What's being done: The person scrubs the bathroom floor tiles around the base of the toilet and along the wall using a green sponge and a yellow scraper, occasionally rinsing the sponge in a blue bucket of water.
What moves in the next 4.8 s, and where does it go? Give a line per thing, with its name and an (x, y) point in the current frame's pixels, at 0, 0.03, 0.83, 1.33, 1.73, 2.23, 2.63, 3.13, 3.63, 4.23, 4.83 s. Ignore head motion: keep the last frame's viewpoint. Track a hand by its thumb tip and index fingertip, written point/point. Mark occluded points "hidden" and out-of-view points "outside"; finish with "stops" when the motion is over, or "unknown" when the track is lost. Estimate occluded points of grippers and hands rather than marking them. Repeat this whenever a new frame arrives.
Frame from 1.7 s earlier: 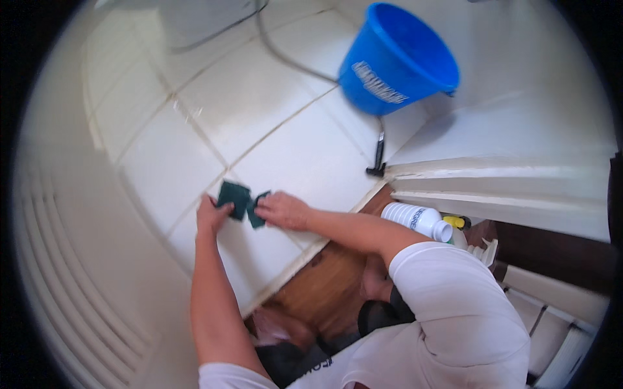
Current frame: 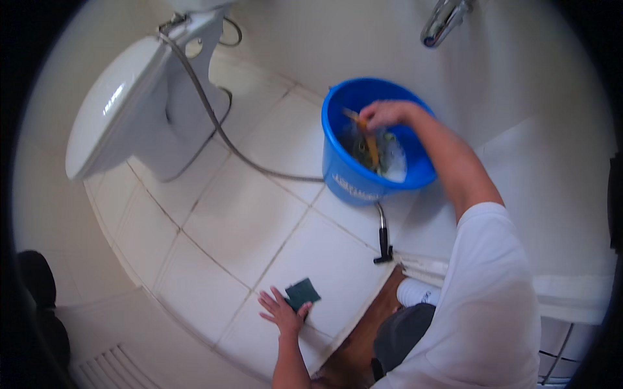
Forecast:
folded green scouring pad: (295, 306) (300, 305) (264, 335) (264, 336) (265, 335) stops
green scouring pad: (304, 291) (307, 290) (253, 318) stops
yellow scraper: (366, 132) (372, 125) (370, 267) (363, 291) (361, 295) (352, 306) (345, 313) (347, 311) (346, 309) (340, 315) (337, 322)
left hand: (314, 304)/(271, 288) (315, 303)/(273, 287) (275, 335)/(253, 314) (271, 336)/(242, 312) (268, 336)/(239, 312) (270, 333)/(238, 316) stops
right hand: (368, 133)/(361, 129) (373, 125)/(367, 123) (378, 272)/(374, 260) (372, 292)/(369, 284) (370, 299)/(368, 290) (361, 308)/(360, 298) (353, 317)/(353, 306) (356, 314)/(356, 304) (353, 314)/(353, 303) (348, 320)/(346, 309) (345, 325)/(344, 315)

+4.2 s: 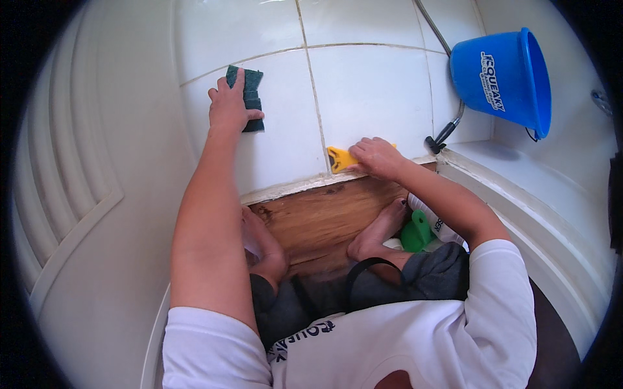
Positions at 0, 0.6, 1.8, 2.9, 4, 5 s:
yellow scraper: (345, 159) (333, 163) (325, 163) (308, 169) (286, 174) (258, 181)
left hand: (259, 119)/(241, 70) (259, 119)/(240, 71) (228, 123)/(240, 71) (230, 123)/(238, 72) stops
right hand: (349, 170)/(356, 157) (339, 173)/(346, 162) (329, 173)/(336, 163) (311, 178)/(320, 168) (292, 184)/(300, 173) (262, 193)/(271, 180)

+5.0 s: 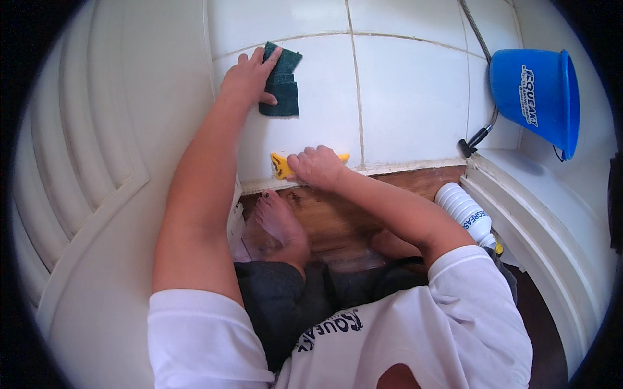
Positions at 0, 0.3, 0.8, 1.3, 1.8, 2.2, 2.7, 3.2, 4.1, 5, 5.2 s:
yellow scraper: (288, 164) (291, 165) (267, 170) (253, 172) (244, 170) (246, 170) (341, 155) (298, 164) (388, 149) (356, 150) (397, 134)
right hand: (291, 178)/(301, 164) (295, 179)/(303, 166) (270, 180)/(277, 172) (255, 184)/(262, 175) (245, 181)/(251, 175) (243, 180)/(248, 173) (343, 169)/(355, 154) (302, 176)/(310, 163) (388, 162)/(398, 149) (358, 164)/(368, 147) (396, 147)/(407, 134)

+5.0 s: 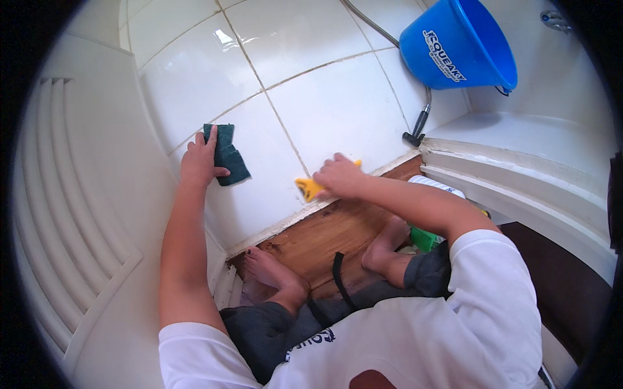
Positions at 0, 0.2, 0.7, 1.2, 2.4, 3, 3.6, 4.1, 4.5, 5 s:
yellow scraper: (313, 187) (343, 158) (309, 146) (332, 132) (253, 72) (245, 73) (250, 84) (247, 86) (246, 88) (224, 55)
left hand: (223, 175)/(214, 125) (223, 176)/(213, 125) (223, 177)/(213, 125) (224, 176)/(214, 126) (228, 180)/(203, 135) (233, 178)/(204, 134) (232, 177)/(204, 134) (232, 178)/(204, 135) (234, 177)/(205, 135) (238, 175)/(203, 144)
right hand: (319, 198)/(324, 180) (346, 170)/(353, 154) (313, 159)/(320, 143) (333, 141)/(341, 127) (262, 75)/(244, 54) (249, 82)/(241, 70) (253, 89)/(244, 77) (251, 93)/(241, 82) (250, 90)/(240, 79) (219, 72)/(217, 56)

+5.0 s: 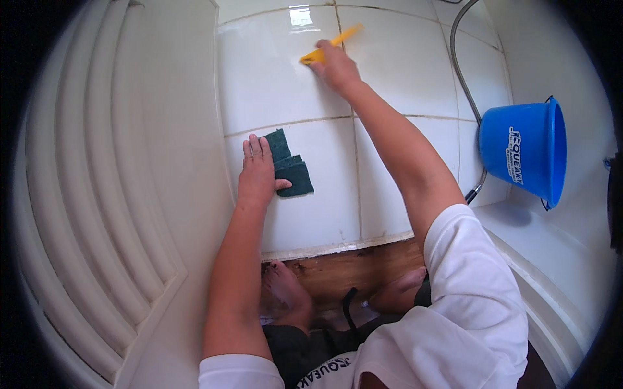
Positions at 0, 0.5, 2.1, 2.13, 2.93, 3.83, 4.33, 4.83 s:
folded green scouring pad: (294, 178) (291, 178) (271, 139) (294, 136) (415, 149) (364, 144) (371, 146) (373, 144)
green scouring pad: (274, 146) (270, 146) (246, 128) (272, 122) (404, 124) (345, 114) (356, 114) (357, 113)
yellow scraper: (319, 53) (298, 87) (412, 131) (414, 131) (432, 114) (443, 94) (463, 109) (456, 113)
left hand: (286, 184)/(260, 137) (284, 186)/(258, 140) (279, 136)/(259, 125) (301, 138)/(282, 124) (415, 151)/(414, 131) (361, 142)/(358, 122) (371, 143)/(372, 121) (371, 140)/(370, 119)
right hand: (307, 69)/(311, 50) (299, 98)/(295, 83) (408, 140)/(413, 125) (408, 141)/(413, 126) (429, 119)/(436, 108) (435, 96)/(442, 89) (457, 111)/(466, 102) (450, 113)/(460, 104)

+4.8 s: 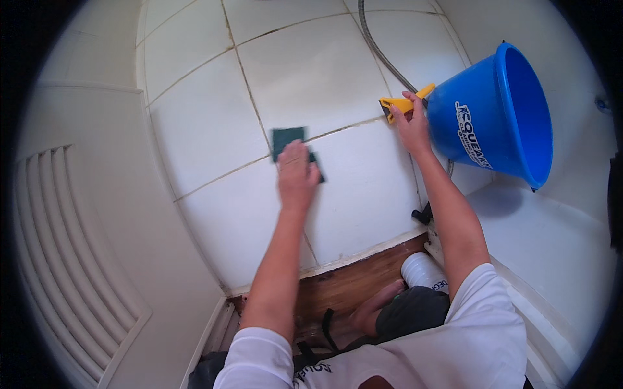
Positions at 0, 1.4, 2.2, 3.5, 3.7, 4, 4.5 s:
folded green scouring pad: (312, 168) (216, 182) (215, 109) (219, 123) hidden hidden hidden
green scouring pad: (288, 143) (190, 177) (191, 101) (195, 112) hidden hidden hidden
yellow scraper: (400, 105) (352, 97) (335, 87) (231, 50) (230, 57) (229, 50) (227, 41)
left hand: (311, 164)/(302, 144) (216, 178)/(197, 165) (218, 109)/(202, 94) (221, 129)/(206, 111) unknown
right hand: (392, 108)/(403, 94) (343, 105)/(358, 84) (339, 99)/(347, 86) (233, 65)/(243, 47) (233, 65)/(242, 47) (232, 57)/(240, 41) (230, 51)/(239, 35)

